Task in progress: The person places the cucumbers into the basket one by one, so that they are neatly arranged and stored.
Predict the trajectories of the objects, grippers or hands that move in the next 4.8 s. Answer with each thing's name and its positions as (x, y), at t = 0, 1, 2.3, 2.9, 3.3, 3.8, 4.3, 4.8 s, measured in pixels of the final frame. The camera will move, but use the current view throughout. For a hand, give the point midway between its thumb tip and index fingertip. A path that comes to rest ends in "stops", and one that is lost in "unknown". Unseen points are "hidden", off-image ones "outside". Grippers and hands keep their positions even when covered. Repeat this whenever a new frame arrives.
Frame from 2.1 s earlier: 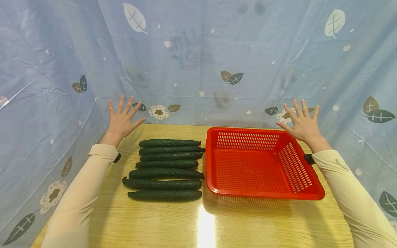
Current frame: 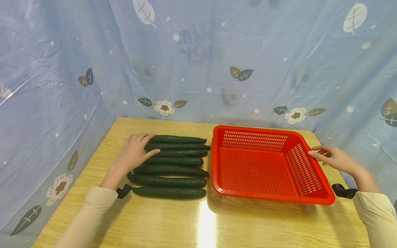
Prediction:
dark green cucumber: (169, 193) (169, 193) (169, 193) (168, 196) (170, 193) (167, 183) (165, 169) (178, 159)
left hand: (157, 143) (170, 182) (173, 195) (172, 197) (175, 194) (172, 185) (170, 170) (183, 162)
right hand: (314, 153) (313, 158) (313, 157) (318, 160) stops

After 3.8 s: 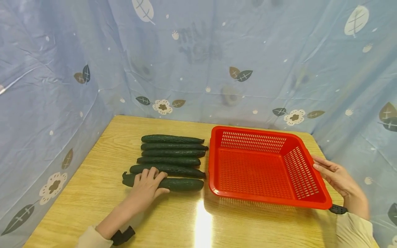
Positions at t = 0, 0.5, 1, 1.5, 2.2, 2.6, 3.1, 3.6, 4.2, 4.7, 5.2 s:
dark green cucumber: (163, 183) (162, 169) (175, 160) (193, 153) (214, 152) (224, 150) (236, 147) (247, 145) (252, 147) (252, 148) (251, 151)
left hand: (168, 186) (167, 171) (180, 162) (197, 155) (219, 153) (229, 153) (243, 149) (253, 145) (260, 145) (261, 145) (262, 149)

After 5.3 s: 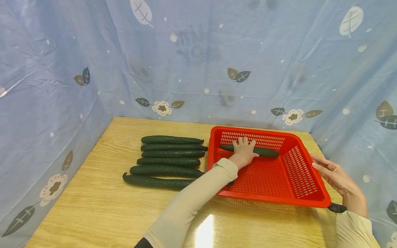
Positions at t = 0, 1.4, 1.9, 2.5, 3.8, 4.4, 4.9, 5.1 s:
left hand: (260, 150) (257, 154) (260, 152) (263, 146) (252, 146) (237, 153) (221, 160) (214, 162)

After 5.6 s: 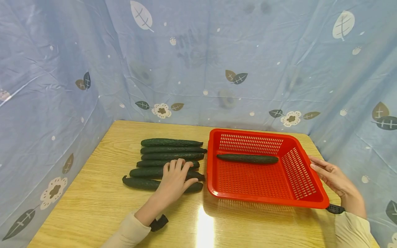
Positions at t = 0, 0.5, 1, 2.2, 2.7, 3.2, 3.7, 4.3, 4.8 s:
long cucumber with hooked stem: (163, 185) (163, 185) (163, 185) (162, 184) (161, 172) (169, 165) (176, 162) (201, 159) (222, 158)
left hand: (196, 174) (179, 185) (174, 189) (175, 184) (175, 172) (183, 164) (192, 161) (216, 161) (236, 159)

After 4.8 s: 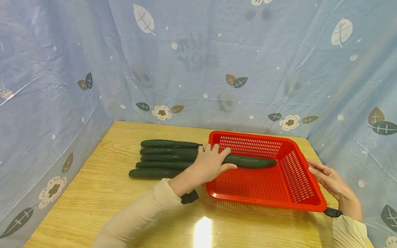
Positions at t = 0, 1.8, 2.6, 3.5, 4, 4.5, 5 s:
long cucumber with hooked stem: (221, 159) (264, 157) (252, 160) (249, 163) stops
left hand: (235, 161) (280, 158) (266, 158) (260, 164) (260, 164) (258, 159) (262, 155)

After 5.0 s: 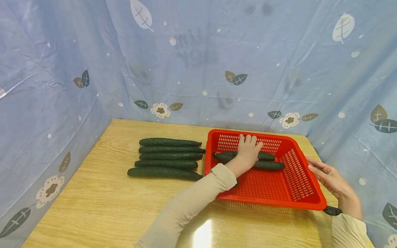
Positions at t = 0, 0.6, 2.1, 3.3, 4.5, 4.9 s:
left hand: (262, 154) (268, 153) (243, 166) (203, 170) (175, 175) (174, 174)

